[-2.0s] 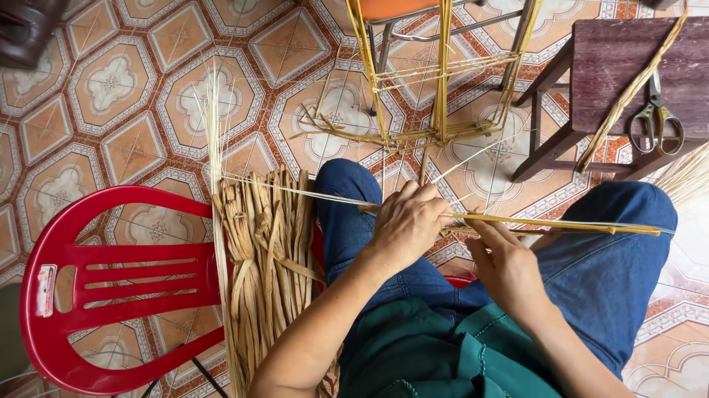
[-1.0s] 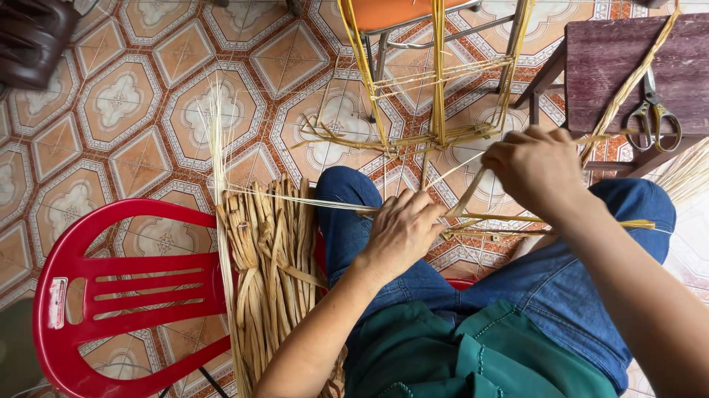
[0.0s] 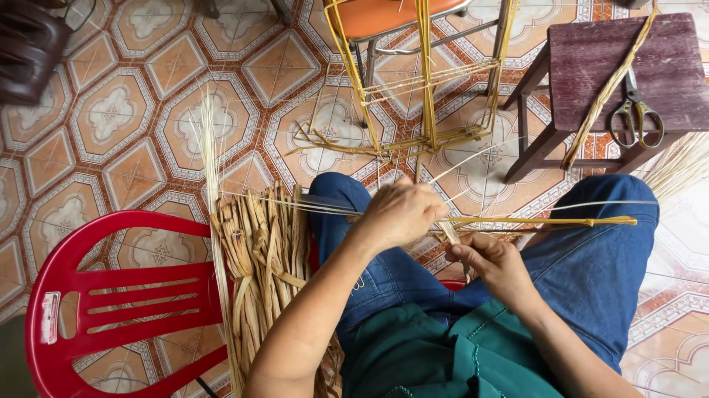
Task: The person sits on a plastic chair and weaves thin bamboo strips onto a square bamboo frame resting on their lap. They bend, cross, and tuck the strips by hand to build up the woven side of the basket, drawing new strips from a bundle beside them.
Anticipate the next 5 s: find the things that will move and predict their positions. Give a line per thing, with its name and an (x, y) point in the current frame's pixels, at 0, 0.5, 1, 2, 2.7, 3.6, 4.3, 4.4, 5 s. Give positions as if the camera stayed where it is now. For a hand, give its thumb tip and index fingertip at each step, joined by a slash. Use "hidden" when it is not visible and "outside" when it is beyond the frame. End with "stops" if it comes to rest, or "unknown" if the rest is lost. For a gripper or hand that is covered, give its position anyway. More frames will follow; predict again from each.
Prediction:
flat tan weaving strip: (452, 237) (454, 237) (491, 235) (471, 233) (483, 198) (470, 225) (493, 168) (513, 168) (497, 141)
thin pale bamboo strip: (465, 216) (470, 212) (449, 190) (455, 190) (462, 201) (449, 206) hidden hidden hidden
left hand: (446, 210)/(442, 214) (481, 210)/(473, 220) (446, 193)/(443, 199) (459, 199)/(459, 213) (472, 215)/(462, 206) (436, 197)/(439, 147) (472, 218)/(467, 217) (472, 216)/(466, 217) (477, 202)/(465, 209)
right hand: (456, 250)/(450, 254) (461, 257)/(455, 260) (499, 236)/(481, 242) (476, 247)/(478, 243) (532, 192)/(499, 188) (489, 236)/(493, 227) (508, 176)/(507, 171) (504, 190)/(501, 187) (487, 185)/(488, 185)

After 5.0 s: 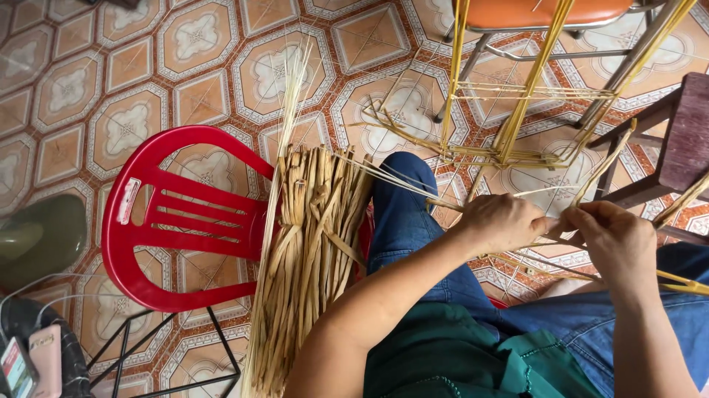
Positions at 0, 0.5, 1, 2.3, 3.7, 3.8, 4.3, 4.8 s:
square bamboo frame with partial weaving: (565, 243) (554, 235) (556, 237) (582, 247) (574, 248) (574, 248) (585, 250) (587, 249)
flat tan weaving strip: (600, 169) (616, 162) (614, 162) (601, 270) (552, 260) (548, 263) (555, 258) (616, 282)
thin pale bamboo strip: hidden hidden (272, 206) (562, 206) (555, 238) (555, 239) (558, 240) (568, 242)
left hand: (557, 224)/(536, 228) (336, 179)/(332, 173) (265, 219)/(264, 218) (564, 230)/(567, 228) (550, 246)/(541, 245) (549, 245)/(540, 246) (551, 242)/(569, 241) (566, 249)/(572, 241)
right hand: (573, 211)/(572, 211) (584, 205)/(586, 212) (584, 207)/(584, 214) (586, 249)/(593, 243) (558, 272)/(561, 256) (545, 272)/(553, 252) (565, 276)/(559, 275) (627, 278)/(600, 277)

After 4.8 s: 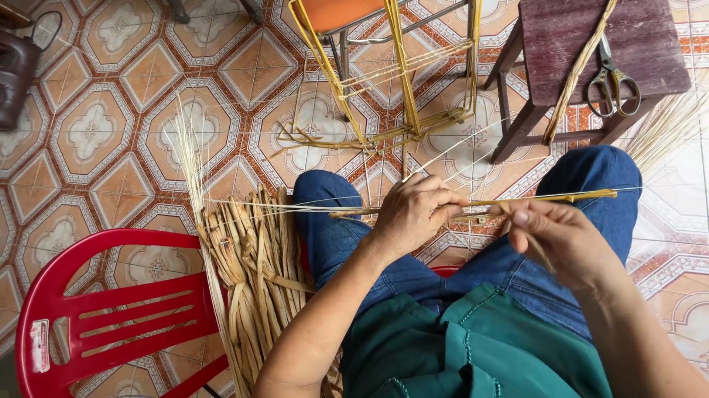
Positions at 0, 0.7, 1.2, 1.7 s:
flat tan weaving strip: (515, 221) (471, 213) (484, 223) (472, 173)
right hand: (521, 214)/(502, 221) (475, 223)/(478, 203) (506, 243)/(505, 227) (476, 162)/(476, 152)

